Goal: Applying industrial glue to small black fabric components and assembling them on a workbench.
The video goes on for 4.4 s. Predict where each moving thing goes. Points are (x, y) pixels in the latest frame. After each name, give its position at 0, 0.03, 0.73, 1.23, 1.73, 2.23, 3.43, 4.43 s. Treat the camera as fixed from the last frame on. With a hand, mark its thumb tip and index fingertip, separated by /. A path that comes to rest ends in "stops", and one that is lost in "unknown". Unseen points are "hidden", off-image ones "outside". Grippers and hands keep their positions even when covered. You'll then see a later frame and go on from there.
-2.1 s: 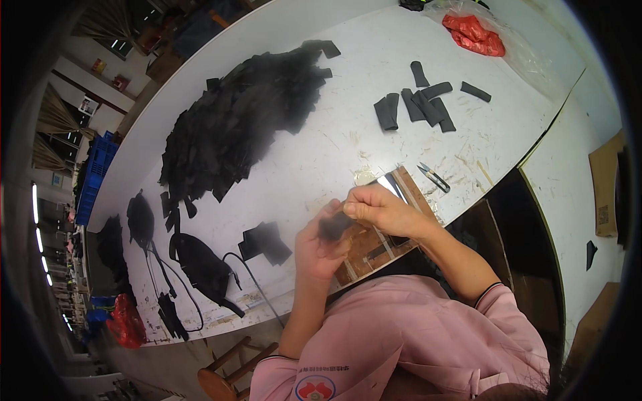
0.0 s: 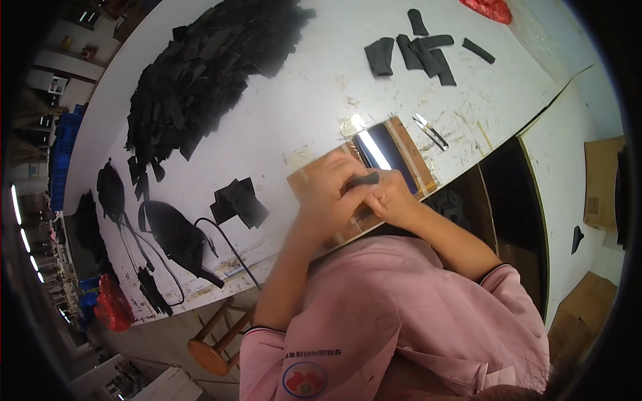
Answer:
black fabric sleeve piece: (363, 180) (362, 181) (337, 186) (378, 178) (448, 71) stops
black fabric sleeve piece: (248, 206) (248, 206) (248, 206) (248, 206) (248, 206) (250, 201) hidden (354, 257)
left hand: (368, 190)/(367, 184) (368, 190)/(367, 183) (301, 181)/(307, 171) (343, 186)/(340, 184) (255, 222)/(245, 212) (259, 218)/(257, 215) (293, 212)/(292, 207) (333, 245)/(341, 241)
right hand: (353, 198)/(358, 193) (353, 196)/(358, 191) (351, 194)/(366, 187) (360, 198)/(373, 191) (427, 112)/(406, 128) (390, 199)/(386, 216) (352, 237)/(360, 232) (363, 253)/(368, 247)

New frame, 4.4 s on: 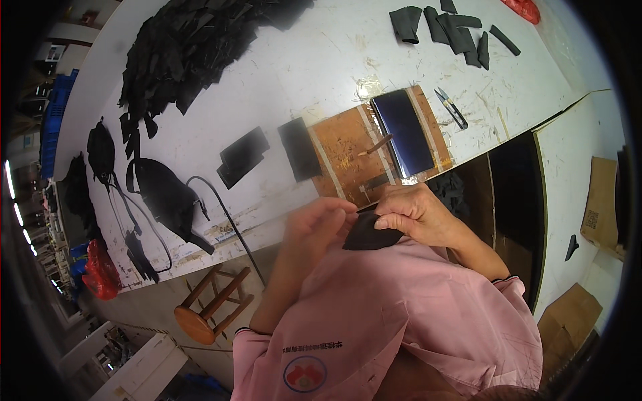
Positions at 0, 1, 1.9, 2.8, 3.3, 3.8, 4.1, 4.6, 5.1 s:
black fabric sleeve piece: (371, 232) (376, 235) (380, 240) (372, 244) (383, 243) (357, 199) (351, 170) (344, 182) (343, 171)
left hand: (345, 215)/(352, 212) (353, 221)/(360, 217) (360, 231)/(364, 225) (345, 232)/(348, 225) (356, 238)/(358, 234) (337, 216)/(336, 212) (341, 209)/(338, 201) (349, 210)/(341, 190) (339, 191)/(335, 181)
right hand: (377, 227)/(382, 221) (378, 227)/(376, 223) (375, 230)/(372, 225) (366, 236)/(368, 229) (375, 236)/(371, 228) (371, 211)/(378, 191) (353, 211)/(355, 197) (358, 200)/(360, 195) (358, 189)/(362, 198)

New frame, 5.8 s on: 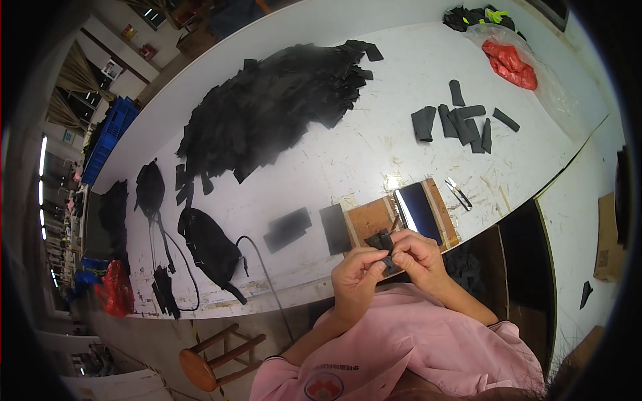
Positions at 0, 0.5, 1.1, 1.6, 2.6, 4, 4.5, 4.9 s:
black fabric sleeve piece: (383, 249) (387, 287) (364, 210) (389, 234) (385, 229) (393, 229) (394, 228) (373, 227)
left hand: (384, 265)/(385, 250) (388, 278)/(395, 257) (359, 201)/(366, 187) (384, 227)/(380, 208) (383, 225)/(383, 215) (398, 225)/(397, 214) (392, 224)/(394, 215) (343, 215)/(346, 206)
right hand: (395, 256)/(397, 257) (403, 263)/(405, 263) (386, 197)/(388, 215) (393, 215)/(397, 225) (398, 223)/(396, 215) (390, 238)/(396, 238) stops

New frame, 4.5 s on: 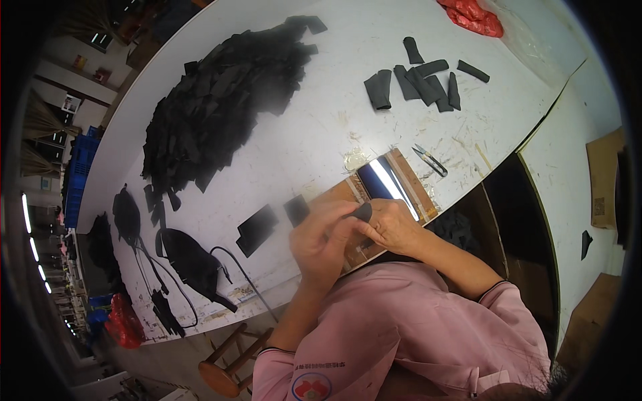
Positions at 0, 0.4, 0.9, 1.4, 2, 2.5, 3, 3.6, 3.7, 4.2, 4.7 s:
black fabric sleeve piece: (361, 213) (337, 216) (364, 215) (424, 81) stops
black fabric sleeve piece: (297, 211) (297, 211) (297, 211) (308, 217) (330, 246) (358, 244) (357, 246) (357, 245) (357, 244) (335, 246) (333, 242)
left hand: (349, 217)/(350, 207) (294, 216)/(296, 206) (331, 212)/(333, 207) (308, 225)/(300, 226) (335, 254)/(341, 242) (338, 246)/(342, 241) (334, 251)/(333, 250) (345, 261)/(350, 258) (343, 259)/(347, 255) (351, 254)/(348, 252) (347, 259)/(342, 249)
right hand: (355, 226)/(363, 221) (352, 226)/(364, 222) (360, 231)/(372, 222) (382, 200)/(379, 216) (346, 254)/(343, 244) (356, 252)/(358, 249) (360, 250)/(373, 246) (375, 251)/(370, 244) (373, 251)/(370, 245) (353, 257)/(354, 249) (354, 250)/(353, 247)

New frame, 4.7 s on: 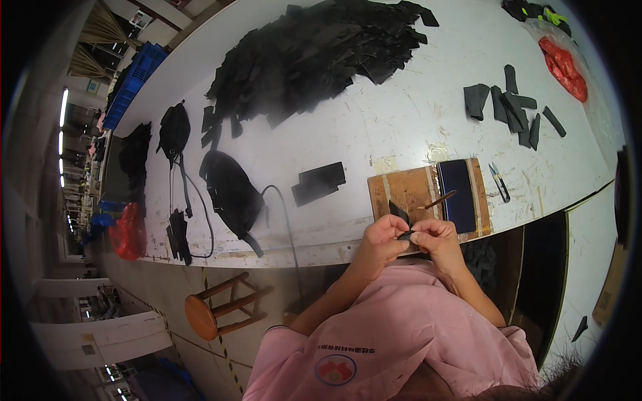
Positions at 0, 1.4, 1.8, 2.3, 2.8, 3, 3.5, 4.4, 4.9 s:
black fabric sleeve piece: (400, 220) (424, 215) (411, 184) (429, 196) (431, 197) (430, 193) (414, 196) (515, 87) (490, 64)
black fabric sleeve piece: (322, 177) (322, 177) (322, 177) (322, 177) (322, 177) (322, 177) (322, 177) (328, 175) (357, 183)
left hand: (405, 241)/(403, 230) (420, 195)/(433, 166) (401, 175)/(411, 165) (425, 199)/(430, 190) (445, 204)/(447, 194) (442, 201)/(442, 195) (415, 188)/(421, 180) (318, 174)/(303, 162) (340, 186)/(339, 178)
right hand: (413, 236)/(413, 233) (463, 190)/(459, 202) (434, 175)/(431, 192) (443, 194)/(445, 190) (433, 208)/(437, 201) (429, 205)/(432, 204) (429, 208)/(441, 202) (484, 165)/(470, 182) (402, 239)/(409, 234)

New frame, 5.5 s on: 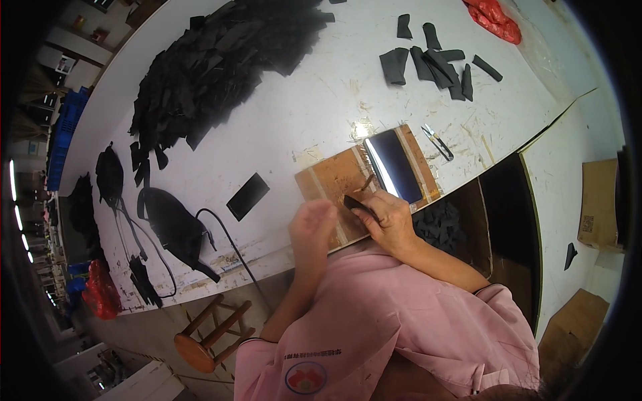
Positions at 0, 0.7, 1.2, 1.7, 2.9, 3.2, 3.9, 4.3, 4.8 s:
black fabric sleeve piece: (357, 206) (354, 215) (333, 209) (327, 200) (344, 245) (346, 229) (352, 212) (363, 228) (371, 185)
left hand: (328, 209)/(327, 203) (336, 224)/(338, 217) (343, 217)/(340, 211) (353, 215)/(349, 200) (342, 235)/(349, 209) (353, 227)/(351, 196) (353, 221)/(353, 213) (351, 227)/(345, 211) (336, 171)/(358, 146)
right hand: (360, 211)/(362, 207) (362, 234)/(369, 210) (355, 221)/(355, 216) (361, 209)/(362, 210) (357, 213)/(359, 220) (359, 213)/(364, 217) (361, 213)/(369, 212) (362, 220)/(367, 224) (365, 164)/(366, 178)

